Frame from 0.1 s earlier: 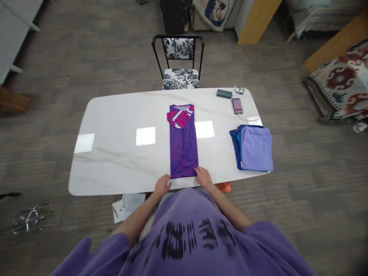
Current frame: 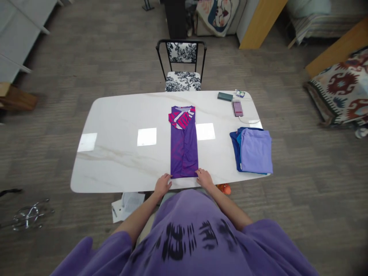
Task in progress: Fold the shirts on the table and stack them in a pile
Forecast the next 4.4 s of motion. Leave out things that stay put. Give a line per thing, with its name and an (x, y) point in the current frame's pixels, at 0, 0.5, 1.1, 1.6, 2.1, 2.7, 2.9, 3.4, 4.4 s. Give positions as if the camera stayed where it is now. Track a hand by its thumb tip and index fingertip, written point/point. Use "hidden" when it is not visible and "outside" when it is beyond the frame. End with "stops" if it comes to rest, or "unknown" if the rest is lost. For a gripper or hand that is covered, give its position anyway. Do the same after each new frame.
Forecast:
purple shirt with pink striped sleeves: (184, 143) (181, 150) (170, 148) (179, 135) (180, 135) (181, 137) (180, 139) (215, 178) (263, 147)
left hand: (172, 184)/(178, 179) (176, 187)/(175, 183) (154, 168)/(157, 167) (176, 124)/(177, 120) (181, 133)/(179, 125) (174, 128)/(171, 127) (171, 135)/(170, 133) (203, 177)/(204, 172) (252, 162)/(254, 159)
right hand: (199, 179)/(196, 173) (191, 183)/(192, 177) (192, 166)/(191, 165) (184, 126)/(185, 120) (182, 132)/(184, 125) (190, 130)/(190, 129) (192, 136)/(192, 135) (235, 182)/(235, 182) (260, 143)/(259, 136)

